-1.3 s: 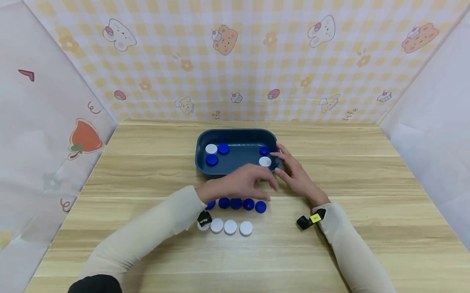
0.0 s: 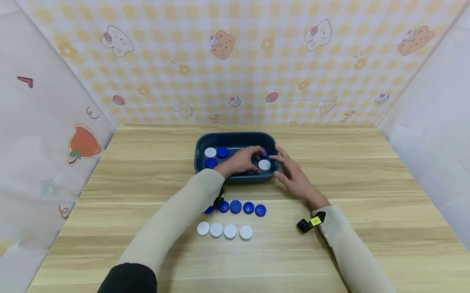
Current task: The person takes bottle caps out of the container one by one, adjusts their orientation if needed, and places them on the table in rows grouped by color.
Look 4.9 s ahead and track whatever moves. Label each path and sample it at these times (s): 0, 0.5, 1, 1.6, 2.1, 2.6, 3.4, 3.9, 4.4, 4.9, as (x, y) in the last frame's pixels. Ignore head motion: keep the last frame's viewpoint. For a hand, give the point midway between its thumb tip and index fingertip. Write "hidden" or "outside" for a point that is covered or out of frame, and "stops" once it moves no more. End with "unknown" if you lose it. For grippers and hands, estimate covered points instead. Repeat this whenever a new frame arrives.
white bottle cap: (264, 164) (263, 167) (262, 169) (260, 167) (253, 159) (264, 181) (267, 227) (264, 232) stops
left hand: (262, 163) (264, 168) (263, 170) (261, 169) (254, 162) (265, 185) (269, 233) (265, 238) (265, 239) (268, 229)

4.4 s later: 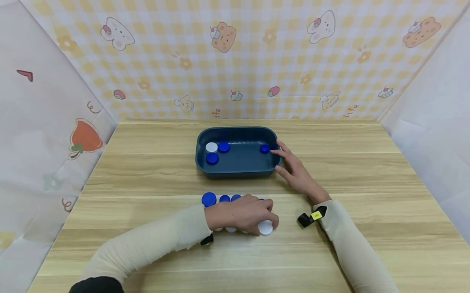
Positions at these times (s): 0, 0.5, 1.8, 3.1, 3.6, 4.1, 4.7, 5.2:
large blue bottle cap: (223, 147) (223, 147) (225, 146) (241, 146) (254, 163) (273, 184) (278, 204) (276, 208)
left hand: (266, 234) (269, 224) (227, 144) (242, 147) (257, 166) (276, 191) (281, 211) (278, 213)

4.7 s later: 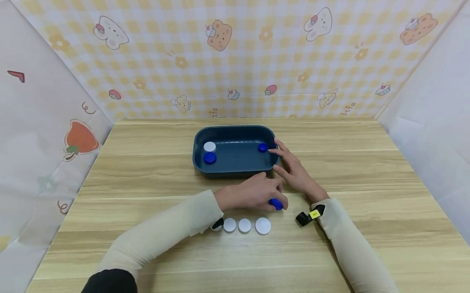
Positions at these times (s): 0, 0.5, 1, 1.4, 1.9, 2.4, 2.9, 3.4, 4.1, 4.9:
small blue bottle cap: (262, 147) (262, 147) (262, 147) (262, 147) (262, 147) (262, 147) (262, 151) (261, 158) (251, 153) (268, 173)
left hand: (279, 211) (276, 213) (276, 209) (268, 179) (261, 144) (261, 145) (261, 152) (261, 160) (253, 153) (269, 175)

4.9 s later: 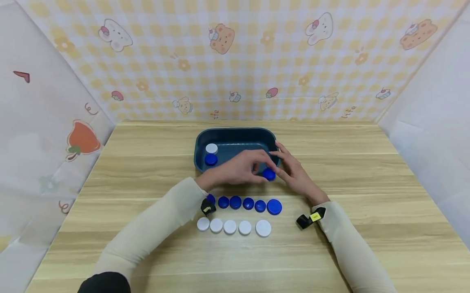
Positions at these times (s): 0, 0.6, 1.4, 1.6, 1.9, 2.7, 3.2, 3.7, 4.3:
small blue bottle cap: (269, 174) (292, 202) (291, 209) stops
left hand: (270, 177) (294, 208) (292, 212) (291, 212) (292, 212) (226, 155) (191, 152) (196, 152) (195, 152)
right hand: (270, 161) (271, 161) (271, 161) (271, 161) (270, 161) (270, 161) (269, 162) (271, 160) (240, 129)

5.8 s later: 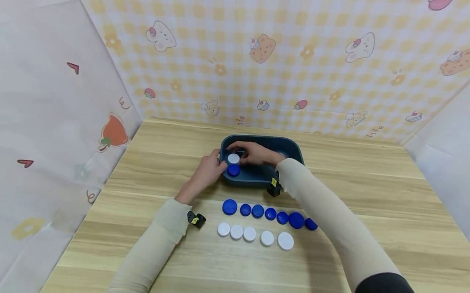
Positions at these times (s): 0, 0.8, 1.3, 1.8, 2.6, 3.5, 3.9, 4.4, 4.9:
white bottle cap: (234, 159) (233, 162) (235, 158) (258, 153) (307, 200) (308, 242) (306, 242) stops
right hand: (230, 156) (229, 163) (232, 159) (254, 154) (305, 202) (305, 246) (303, 249) (302, 247) (314, 227)

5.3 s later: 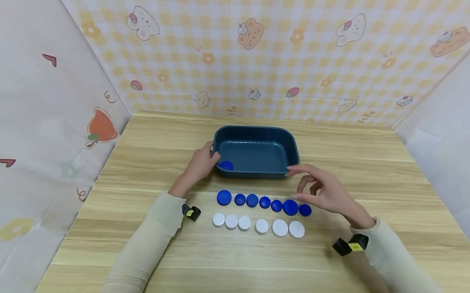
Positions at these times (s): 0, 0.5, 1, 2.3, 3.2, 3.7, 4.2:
large blue bottle cap: (226, 166) (226, 166) (226, 166) (226, 165) (226, 165) (232, 161) (250, 152)
right hand: (290, 184) (251, 156) (231, 161) (223, 164) (221, 166) (227, 161) (247, 154)

